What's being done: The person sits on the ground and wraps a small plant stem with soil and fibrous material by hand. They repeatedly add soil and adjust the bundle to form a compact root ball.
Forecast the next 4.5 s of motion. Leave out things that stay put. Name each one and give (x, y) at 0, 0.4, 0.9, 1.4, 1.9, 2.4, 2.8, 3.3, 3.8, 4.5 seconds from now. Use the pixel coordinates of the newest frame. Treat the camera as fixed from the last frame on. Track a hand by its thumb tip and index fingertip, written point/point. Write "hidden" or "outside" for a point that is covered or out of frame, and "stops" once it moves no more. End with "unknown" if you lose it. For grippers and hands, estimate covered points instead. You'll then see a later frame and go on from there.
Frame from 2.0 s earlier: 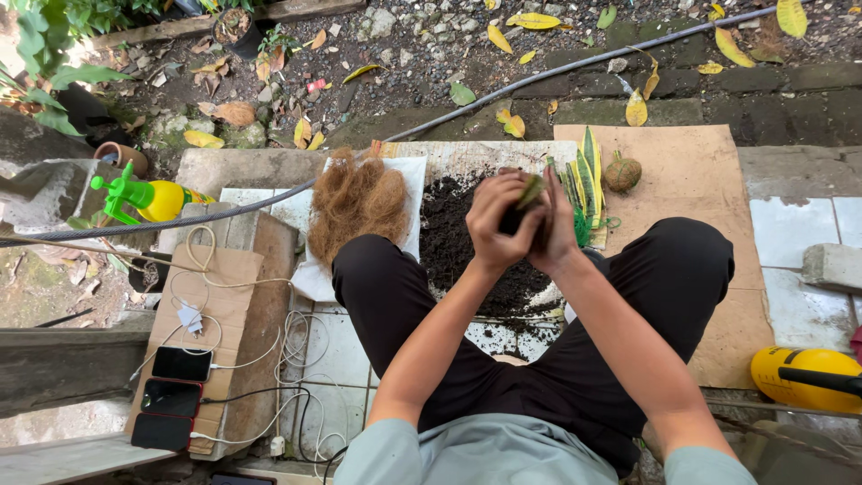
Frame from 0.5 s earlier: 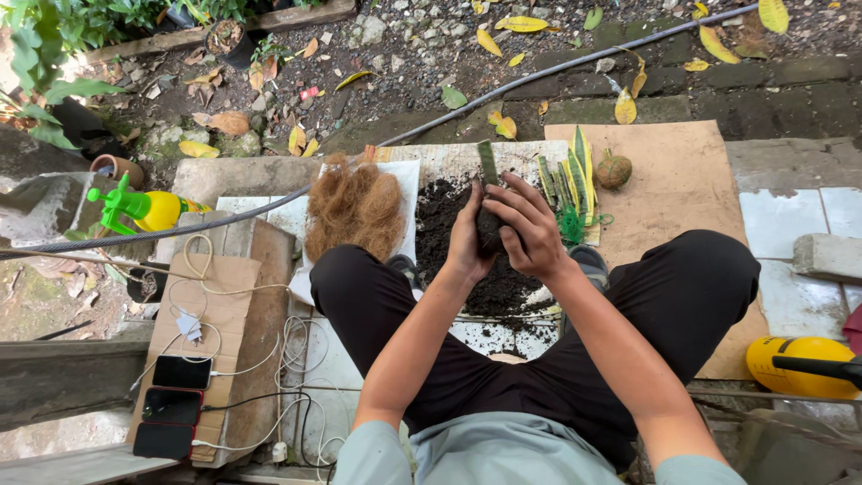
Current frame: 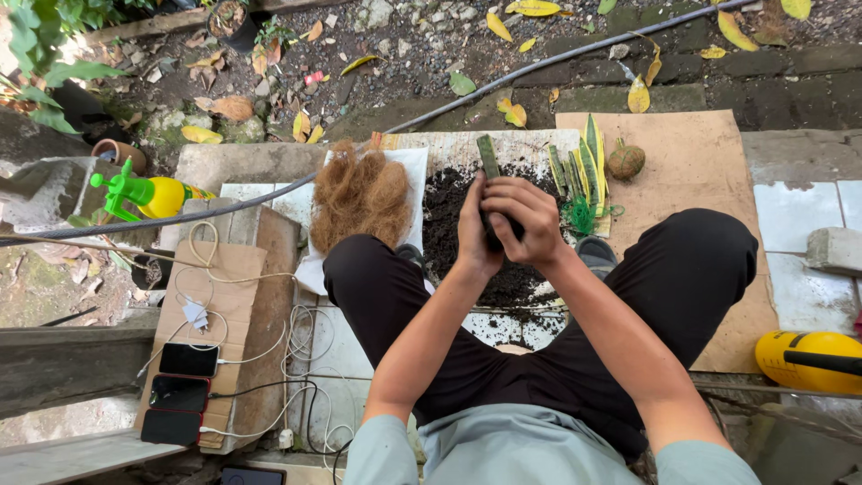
left hand: (473, 175)/(495, 180) (471, 167)/(501, 171) (473, 170)/(499, 173) (474, 175)/(498, 176) (476, 181)/(497, 182) (480, 183)/(499, 181) (479, 188)/(499, 186) (485, 180)/(508, 182) stops
right hand: (486, 213)/(485, 202) (491, 204)/(485, 191) (477, 235)/(478, 197) (481, 226)/(478, 194) (487, 211)/(474, 192) (482, 214)/(476, 201) (493, 200)/(486, 189) (480, 240)/(484, 195) (494, 210)/(491, 199) (498, 209)/(490, 196)

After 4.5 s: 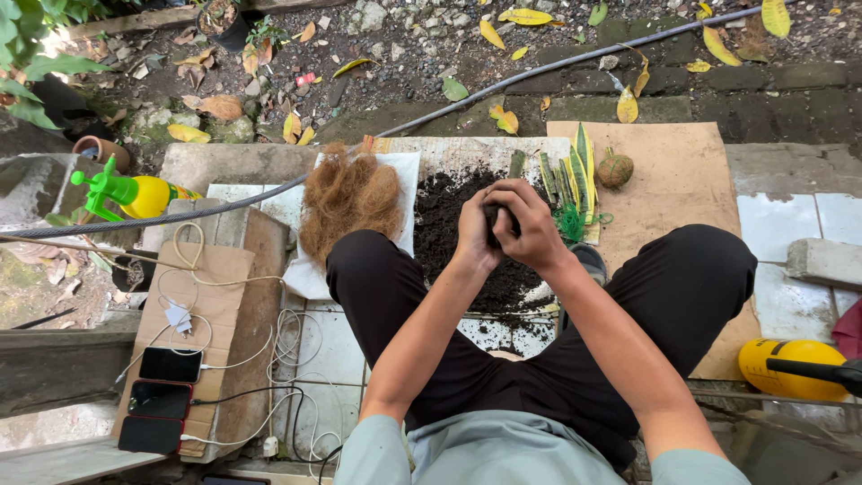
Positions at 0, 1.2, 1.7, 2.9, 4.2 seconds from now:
soil ball with plant cutting: (502, 221) (508, 217) (505, 223) (501, 222) (536, 220)
left hand: (488, 185)/(502, 187) (490, 180)/(508, 187) (489, 183)/(509, 186) (487, 188)/(507, 188) (541, 220)/(532, 193)
right hand: (499, 209)/(492, 196) (497, 223)/(493, 205) (504, 214)/(497, 196) (515, 225)/(495, 199) (568, 158)/(517, 171)

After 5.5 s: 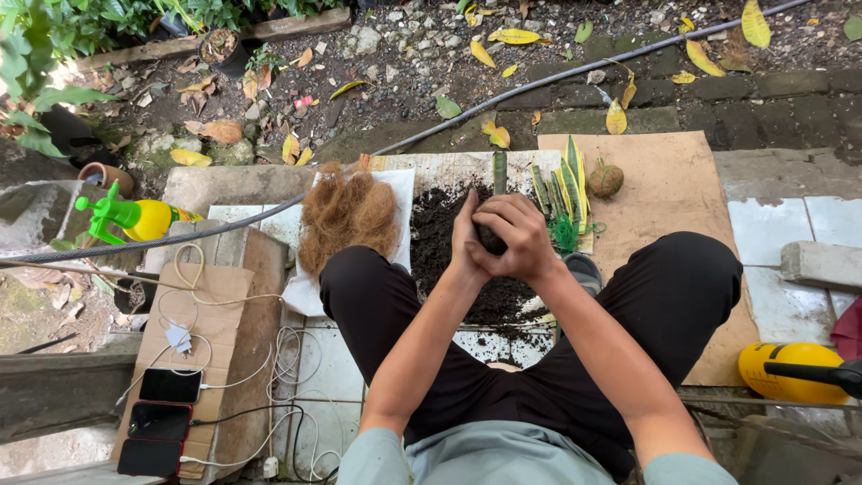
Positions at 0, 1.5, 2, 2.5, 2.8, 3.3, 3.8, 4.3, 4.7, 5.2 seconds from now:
soil ball with plant cutting: (494, 233) (492, 223) (492, 235) (493, 250) (502, 251) (502, 231) (497, 242) stops
left hand: (468, 193)/(494, 198) (466, 192)/(497, 199) (464, 197)/(491, 198) (467, 202)/(494, 215) (479, 215)/(498, 223) (474, 202)/(505, 207) (463, 200)/(499, 212) (464, 203)/(497, 217) (479, 210)/(503, 212) (481, 212)/(502, 212)
right hand: (465, 239)/(476, 216) (506, 205)/(496, 204) (478, 239)/(478, 220) (477, 261)/(480, 236) (486, 243)/(487, 237) (518, 211)/(505, 212) (481, 258)/(480, 228) (499, 217)/(490, 213) (477, 250)/(485, 218) (486, 240)/(486, 220)

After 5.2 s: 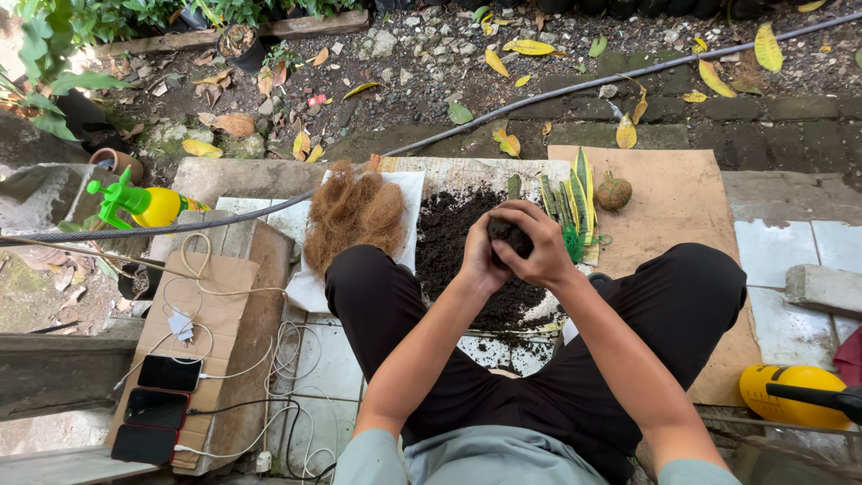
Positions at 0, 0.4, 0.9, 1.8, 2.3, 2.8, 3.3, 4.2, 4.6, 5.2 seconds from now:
soil ball with plant cutting: (509, 238) (507, 242) (511, 245) (523, 243) (515, 240) (510, 247) (516, 254) (534, 260) (535, 239) (506, 234)
left hand: (492, 213)/(513, 214) (491, 210)/(510, 210) (494, 210)/(513, 209) (500, 210)/(521, 213) (490, 193)/(522, 208) (492, 208)/(512, 213) (498, 211)/(521, 221) (553, 258)/(545, 239) (552, 245)/(529, 211) (486, 199)/(509, 204)
right hand: (497, 239)/(498, 219) (507, 231)/(499, 220) (508, 235)/(502, 223) (516, 233)/(511, 225) (498, 254)/(503, 221) (496, 244)/(495, 231) (516, 253)/(516, 228) (538, 216)/(531, 223) (558, 212)/(534, 211) (521, 233)/(513, 205)

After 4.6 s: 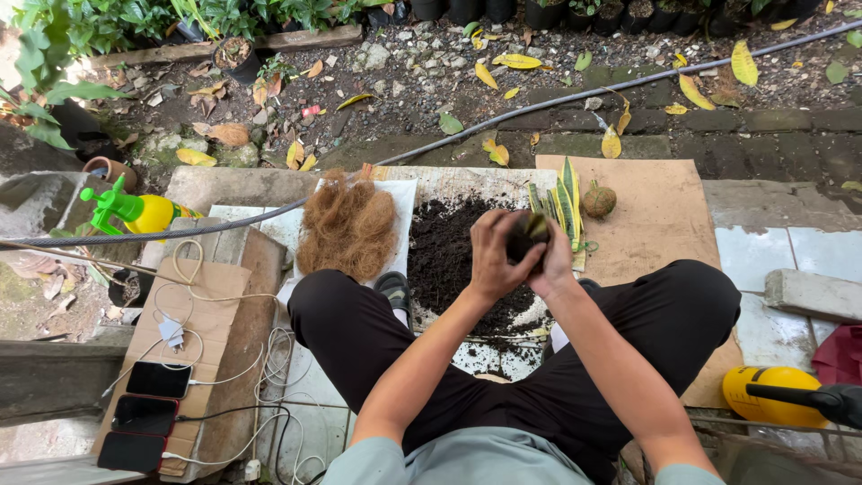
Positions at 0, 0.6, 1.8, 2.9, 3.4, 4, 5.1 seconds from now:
soil ball with plant cutting: (525, 241) (497, 236) (502, 234) (501, 237) (503, 238) (507, 240) (513, 247)
left hand: (542, 247)/(519, 214) (478, 203)/(500, 208) (484, 203)/(504, 204) (484, 209)/(503, 211) (483, 209)/(506, 209) (486, 216)/(507, 219) (481, 203)/(512, 215)
right hand: (548, 216)/(525, 215) (511, 235)/(503, 208) (494, 239)/(490, 211) (508, 225)/(494, 207) (500, 246)/(486, 224) (499, 245)/(492, 225) (493, 240)/(493, 234)

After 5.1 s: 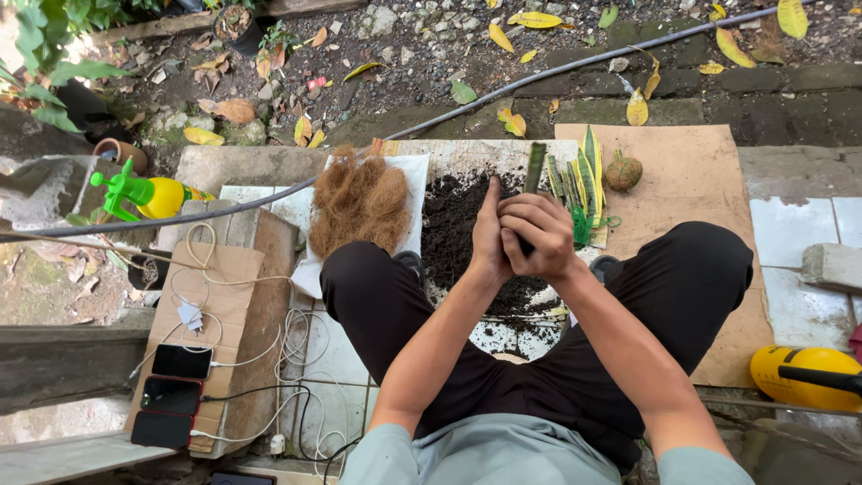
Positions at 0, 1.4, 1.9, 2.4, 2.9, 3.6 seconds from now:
soil ball with plant cutting: (523, 230) (502, 190) (534, 221) (530, 231) (541, 210) (518, 186)
left hand: (489, 183)/(522, 195) (473, 172)/(494, 163) (475, 197)/(505, 157) (491, 196)/(530, 190) (515, 178)/(533, 172) (557, 229)/(508, 156)
right hand: (501, 224)/(501, 217) (561, 183)/(525, 170) (539, 201)/(530, 194) (528, 210)/(521, 210) (564, 171)/(534, 175) (535, 192)/(531, 156)

